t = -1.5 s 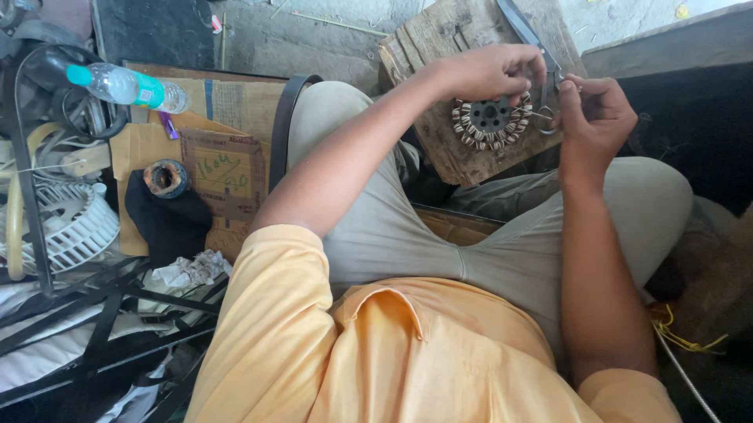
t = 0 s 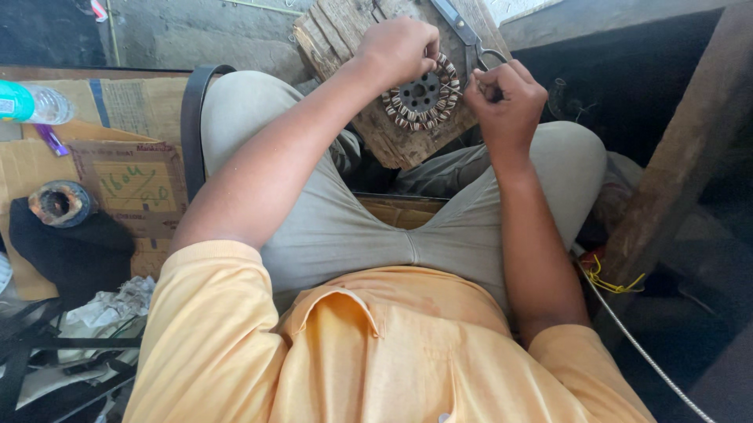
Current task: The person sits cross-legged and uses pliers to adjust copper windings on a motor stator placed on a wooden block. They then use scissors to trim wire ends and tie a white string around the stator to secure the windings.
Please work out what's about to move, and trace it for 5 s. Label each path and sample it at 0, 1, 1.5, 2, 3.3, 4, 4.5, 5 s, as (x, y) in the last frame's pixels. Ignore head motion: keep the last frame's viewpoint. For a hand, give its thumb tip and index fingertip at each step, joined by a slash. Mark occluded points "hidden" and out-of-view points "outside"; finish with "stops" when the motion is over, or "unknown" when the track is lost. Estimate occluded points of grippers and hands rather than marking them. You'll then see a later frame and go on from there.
white string: (458, 92) (449, 87) (460, 89) (461, 95) (454, 79) (474, 33) (450, 61) (451, 45)
left hand: (430, 67)/(426, 57) (428, 73)/(425, 65) (429, 76)/(426, 68) (421, 92)/(418, 78) (464, 43)/(455, 45) (461, 16)/(446, 20) outside outside
right hand: (472, 77)/(481, 78) (448, 94)/(459, 102) (476, 68)/(476, 79) (470, 68)/(470, 57) (464, 67)/(468, 61) (483, 53)/(487, 55) (456, 87)/(456, 65) (451, 91)/(448, 77)

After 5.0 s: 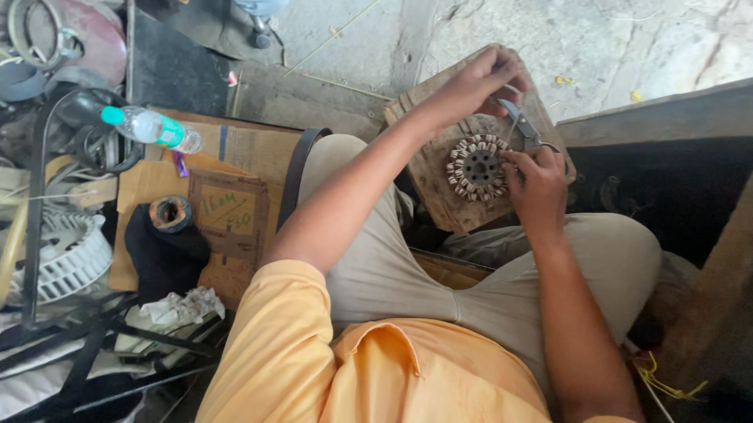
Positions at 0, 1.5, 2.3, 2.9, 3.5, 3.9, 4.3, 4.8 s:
round motor stator with copper windings: (480, 167) (480, 167) (480, 167) (480, 167) (480, 167) (491, 167) (506, 167) (490, 170)
white string: (509, 132) (504, 149) (513, 158) (506, 154) (507, 162) (514, 168) stops
left hand: (513, 67)/(515, 77) (515, 81)/(511, 93) (497, 145)/(490, 126) (473, 148)/(487, 118) (473, 154)/(482, 136) (495, 186)/(506, 120) (493, 193)/(519, 129) (505, 151)/(514, 140)
right hand: (506, 167)/(504, 156) (513, 151)/(522, 127) (534, 138)/(539, 135) (517, 153)/(522, 147) (525, 148)/(525, 146) (531, 145)/(531, 146) (529, 149)/(528, 153) (530, 151)/(528, 157)

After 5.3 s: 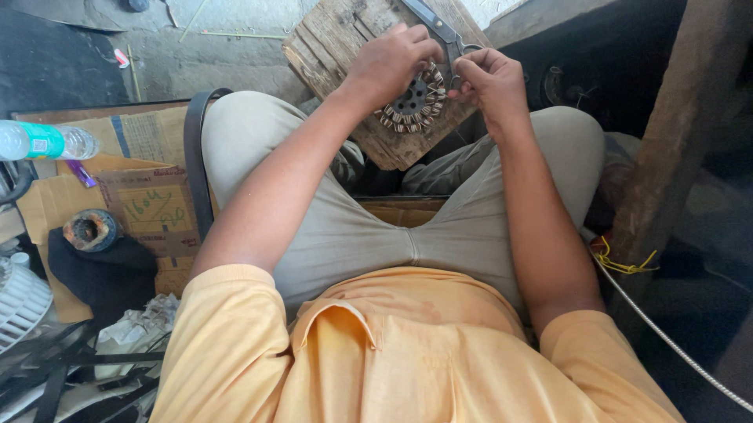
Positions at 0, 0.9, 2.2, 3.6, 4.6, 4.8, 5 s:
left hand: (426, 65)/(433, 58) (435, 66)/(427, 62) (425, 68)/(420, 58) (415, 75)/(416, 63) (412, 69)/(422, 58) stops
right hand: (458, 62)/(458, 65) (455, 58)/(455, 58) (456, 54)/(454, 57) (446, 63)/(438, 59) stops

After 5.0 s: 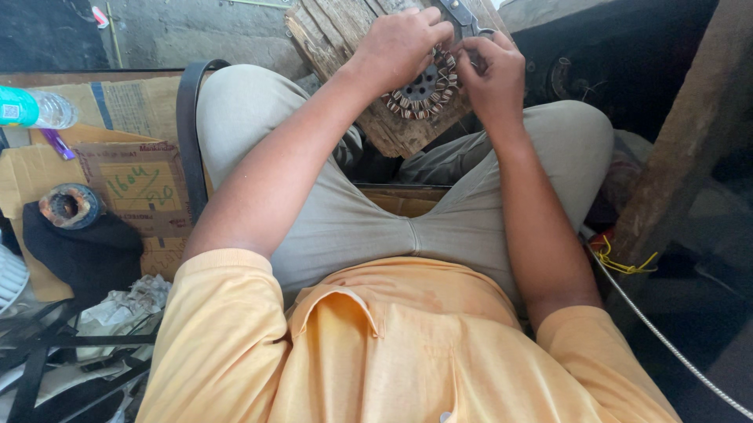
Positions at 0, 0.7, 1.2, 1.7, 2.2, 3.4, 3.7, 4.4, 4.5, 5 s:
white string: (449, 80) (452, 81) (451, 81) (452, 83) (452, 82) (444, 64) (439, 69) (433, 67) (437, 53) (452, 66)
left hand: (427, 54)/(440, 42) (438, 62)/(437, 48) (440, 49)/(436, 41) (437, 42)/(433, 36) (437, 43)/(433, 38) (425, 67)/(427, 59) (401, 120)/(381, 116) (426, 77)/(417, 82) (428, 49)/(419, 56) (438, 42)/(427, 34)
right hand: (461, 52)/(456, 48) (464, 48)/(461, 43) (461, 48)/(460, 48) (462, 50)/(463, 53) (458, 54)/(458, 56) (450, 65)/(451, 48) (458, 58)/(455, 48) (443, 74)/(441, 66) (452, 63)/(452, 57) (462, 43)/(463, 34)

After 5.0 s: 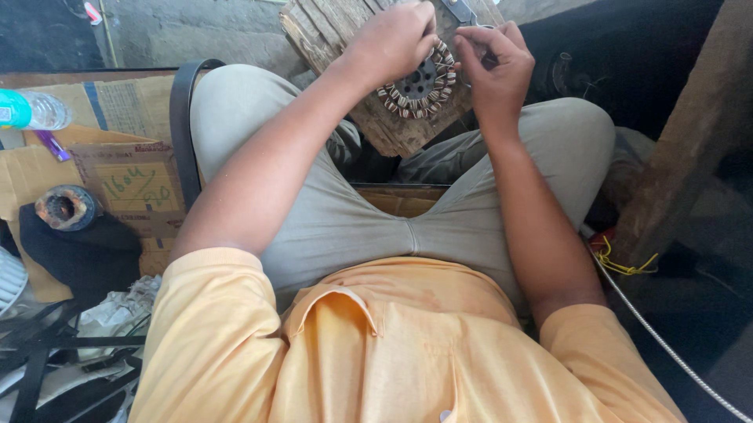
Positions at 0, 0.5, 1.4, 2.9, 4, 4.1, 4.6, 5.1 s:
white string: (448, 63) (448, 68) (444, 66) (419, 67) (447, 53) (449, 50) (454, 55) (459, 58)
left hand: (434, 39)/(423, 31) (428, 50)/(419, 38) (425, 67)/(421, 52) (397, 87)/(391, 79) (431, 62)/(434, 48) (435, 55)/(437, 47) (435, 56)/(436, 50) (438, 32)/(432, 22)
right hand: (458, 40)/(459, 31) (465, 43)/(463, 41) (453, 51)/(453, 54) (430, 74)/(436, 66) (468, 29)/(468, 18) (466, 32)/(464, 21) (487, 29)/(508, 5) (489, 25)/(480, 24)

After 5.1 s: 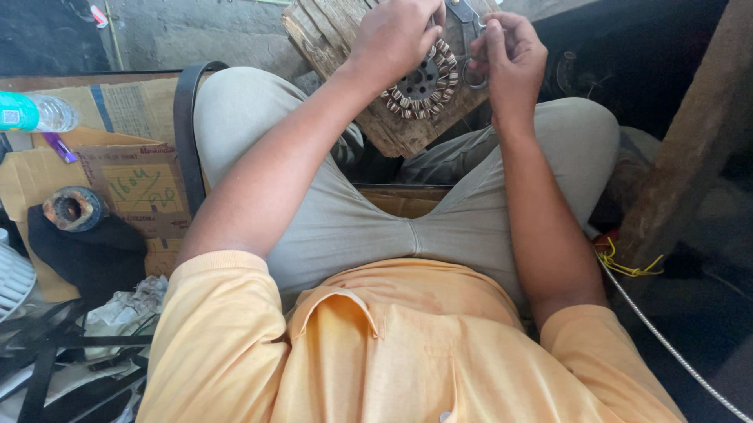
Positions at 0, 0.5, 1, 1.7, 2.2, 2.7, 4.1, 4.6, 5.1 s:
steel scissors: (466, 14) (466, 14) (466, 14) (466, 14) (466, 14) (466, 14) (494, 69) (483, 140) (472, 134)
white string: (462, 56) (452, 53) (445, 52) (440, 58) (435, 62) (412, 72) (430, 60) stops
left hand: (441, 30)/(435, 20) (438, 40)/(432, 33) (430, 51)/(429, 43) (428, 65)/(423, 50) (413, 89)/(397, 76) (380, 94)/(361, 92) (417, 72)/(418, 63) (419, 76)/(417, 71) (419, 77)/(416, 72)
right hand: (493, 23)/(484, 21) (463, 47)/(467, 43) (454, 53)/(457, 46) (446, 67)/(447, 42) (449, 60)/(448, 41) (441, 71)/(435, 57) (492, 92)/(484, 81) (490, 177)/(491, 189) (479, 169)/(484, 182)

